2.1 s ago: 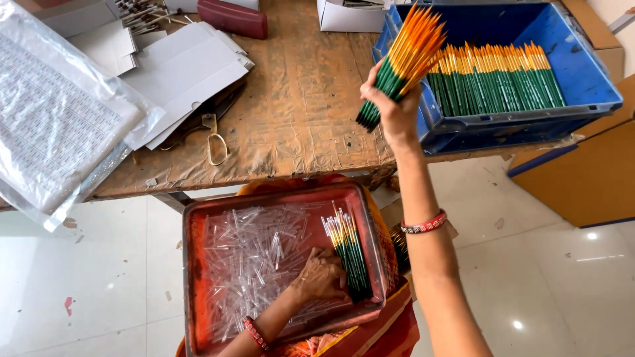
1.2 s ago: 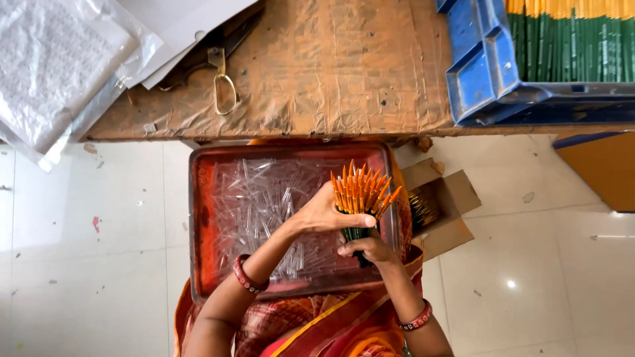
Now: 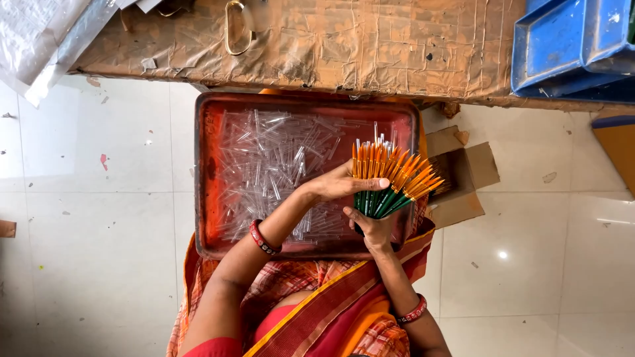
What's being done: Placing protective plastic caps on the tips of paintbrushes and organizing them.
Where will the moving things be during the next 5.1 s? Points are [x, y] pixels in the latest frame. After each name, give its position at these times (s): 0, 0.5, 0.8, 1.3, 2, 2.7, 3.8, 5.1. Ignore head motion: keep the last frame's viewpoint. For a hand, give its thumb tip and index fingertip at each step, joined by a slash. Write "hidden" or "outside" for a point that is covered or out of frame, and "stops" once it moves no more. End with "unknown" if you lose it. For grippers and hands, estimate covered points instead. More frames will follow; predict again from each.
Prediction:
bunch of green paintbrushes with orange tips: [385, 188] [383, 191] [405, 187] [471, 203] [465, 202] [438, 218] [438, 213] [440, 193]
clear plastic brush cap: hidden hidden hidden hidden [338, 143] [387, 124] [388, 126] hidden
left hand: [383, 185]/[393, 168] [383, 187]/[393, 175] [381, 172]/[385, 154] [329, 154]/[331, 153] [344, 161]/[347, 158] [381, 126]/[393, 126] [386, 136]/[399, 137] [343, 165]/[350, 165]
right hand: [347, 209]/[359, 205] [346, 208]/[356, 204] [367, 206]/[375, 198] [426, 199]/[430, 196] [422, 203]/[427, 193] [391, 219]/[398, 210] [394, 214]/[406, 202] [400, 199]/[407, 192]

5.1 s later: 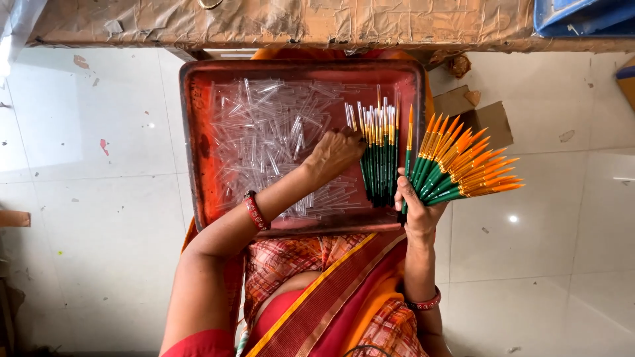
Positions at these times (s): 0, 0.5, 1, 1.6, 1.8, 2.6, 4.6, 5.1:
bunch of green paintbrushes with orange tips: [449, 171] [441, 185] [421, 181] [440, 162] [446, 166] [439, 188] hidden hidden
clear plastic brush cap: hidden [381, 97] [388, 134] hidden hidden hidden hidden hidden
left hand: [344, 144]/[352, 144] [380, 108]/[393, 108] [389, 136]/[385, 138] [324, 147]/[326, 148] [320, 148]/[325, 150] [370, 109]/[381, 110] [373, 124]/[385, 98] [379, 124]/[380, 115]
right hand: [405, 178]/[412, 171] [392, 194]/[398, 186] [390, 184]/[396, 180] [402, 170]/[406, 168] [401, 173]/[412, 165] [387, 194]/[395, 183] unknown

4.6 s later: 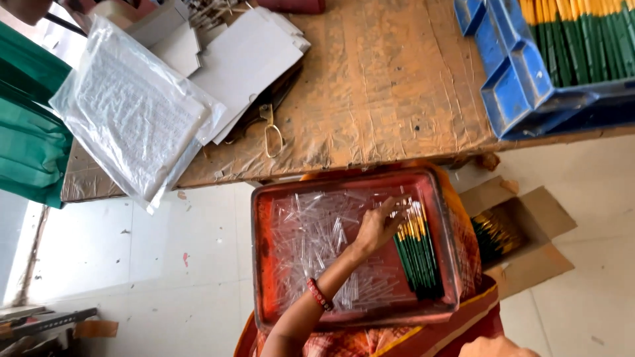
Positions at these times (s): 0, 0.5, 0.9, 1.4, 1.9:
clear plastic brush cap: [399, 206] [399, 206] [393, 209] [392, 187] [408, 205]
left hand: [401, 215]/[405, 195] [405, 215]/[406, 208] [402, 216]/[400, 209] [386, 193]/[399, 190] [402, 207]/[413, 209]

